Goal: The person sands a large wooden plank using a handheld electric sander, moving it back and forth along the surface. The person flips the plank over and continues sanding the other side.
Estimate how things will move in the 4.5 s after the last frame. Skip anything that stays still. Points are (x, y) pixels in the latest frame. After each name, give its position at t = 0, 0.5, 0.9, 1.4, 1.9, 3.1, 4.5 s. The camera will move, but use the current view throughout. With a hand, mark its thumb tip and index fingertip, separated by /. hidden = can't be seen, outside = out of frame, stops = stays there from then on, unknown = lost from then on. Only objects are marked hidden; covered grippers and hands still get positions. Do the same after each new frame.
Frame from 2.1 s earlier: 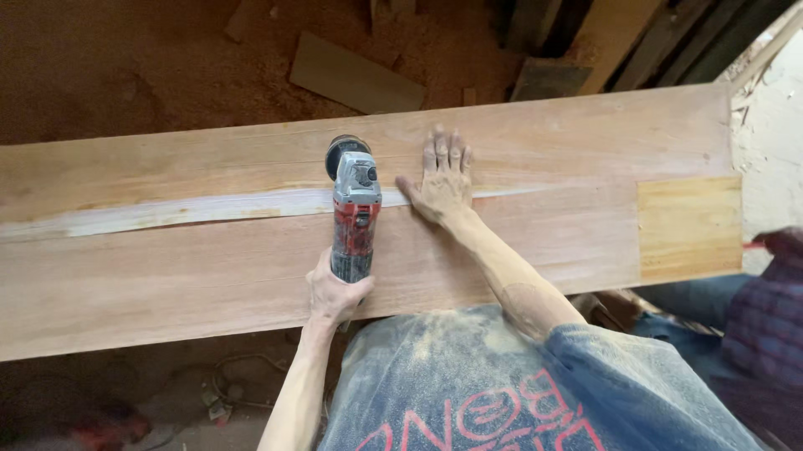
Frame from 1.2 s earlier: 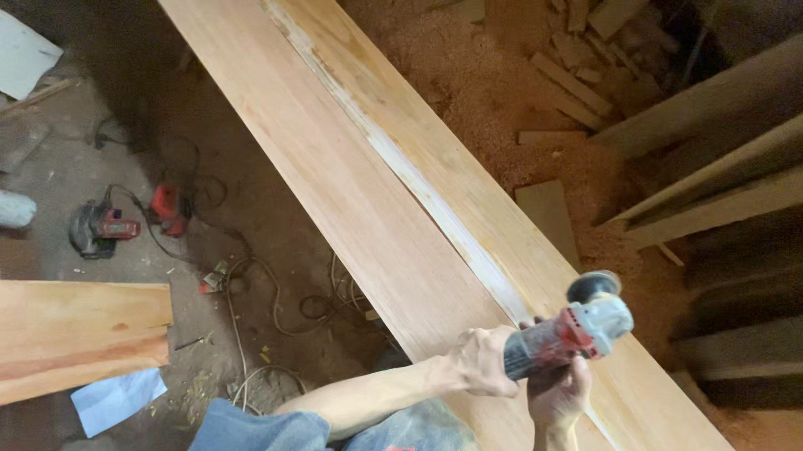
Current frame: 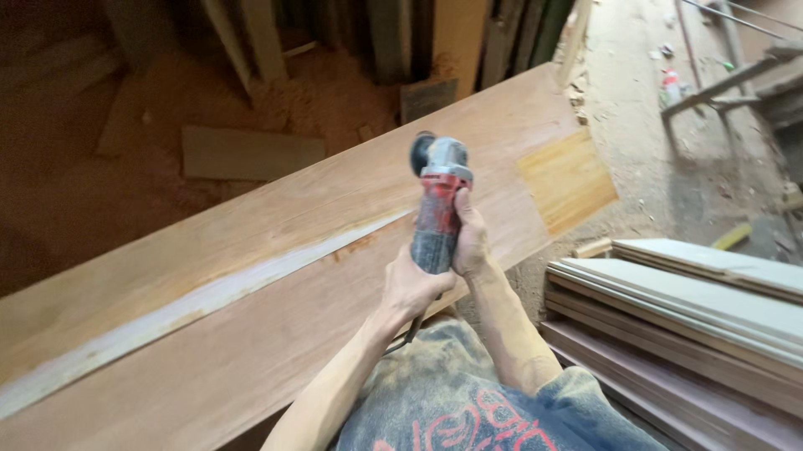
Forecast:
red and grey electric sander: (439, 203) (455, 189) (440, 186) (370, 183) (514, 134) (463, 181) (368, 196)
left hand: (452, 275)/(432, 261) (478, 250)/(453, 235) (483, 248)/(461, 234) (323, 222)/(290, 196) (320, 224)/(294, 197) (319, 222)/(298, 197) (306, 227)/(265, 199)
right hand: (468, 191)/(431, 194) (477, 172)/(445, 181) (452, 167)/(431, 181) (355, 190)/(375, 159) (494, 132)/(506, 126) (446, 182)/(466, 159) (355, 205)/(376, 174)

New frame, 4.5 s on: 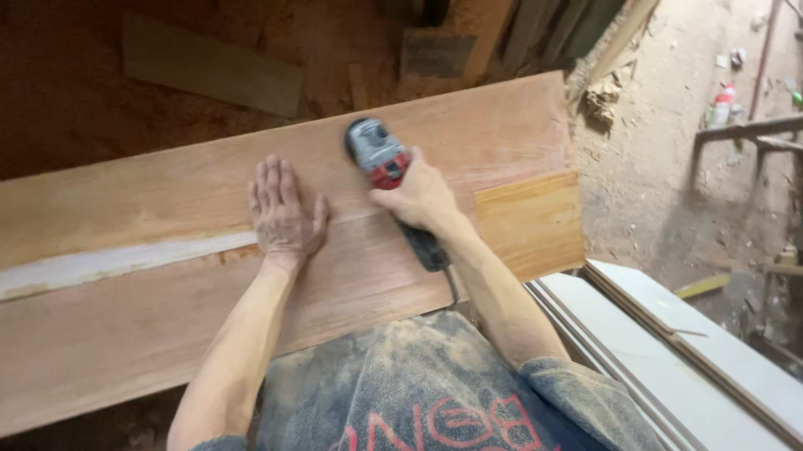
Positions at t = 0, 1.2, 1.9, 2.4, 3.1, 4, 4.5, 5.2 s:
red and grey electric sander: (394, 185) (464, 159) (484, 233) (448, 255) (454, 278) (463, 283) (533, 319) (514, 340)
left hand: (321, 199)/(281, 161) (285, 230)/(256, 203) (313, 218)/(296, 190) (324, 224)/(281, 185) (329, 226)/(285, 189) (331, 225)/(285, 189) (329, 230)/(283, 192) (368, 247)/(341, 195)
right hand: (377, 194)/(408, 161) (444, 165)/(460, 143) (468, 237)/(499, 211) (435, 268)/(460, 240) (441, 296)/(464, 260) (449, 304)/(470, 269) (510, 317)/(525, 300) (496, 340)/(518, 322)

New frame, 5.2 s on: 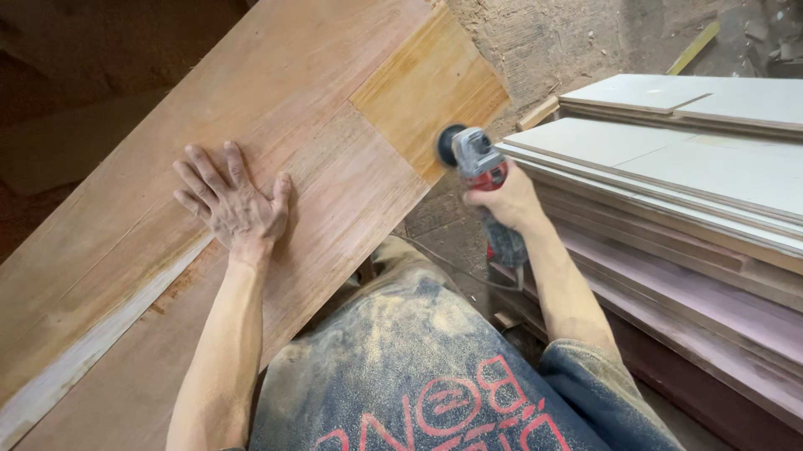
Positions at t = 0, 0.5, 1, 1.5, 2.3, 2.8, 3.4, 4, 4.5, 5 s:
red and grey electric sander: (488, 188) (497, 174) (504, 163) (481, 144) (462, 49) (289, 160) (393, 32) (242, 244) (333, 260) (368, 254)
left hand: (290, 178)/(227, 140) (293, 178)/(229, 140) (293, 181)/(231, 140) (285, 182)/(238, 151) (270, 192)/(235, 168) (269, 202)/(216, 185) (268, 211)/(216, 193) (209, 296)/(163, 299) (176, 320)/(108, 339) (248, 238)/(184, 240)
right hand: (468, 199)/(486, 168) (477, 187)/(493, 159) (482, 170)/(498, 146) (459, 154)/(481, 121) (437, 61)/(450, 34) (277, 184)/(287, 128) (364, 38)/(371, 8) (218, 268)/(225, 219) (315, 279)/(327, 234) (360, 278)/(367, 229)

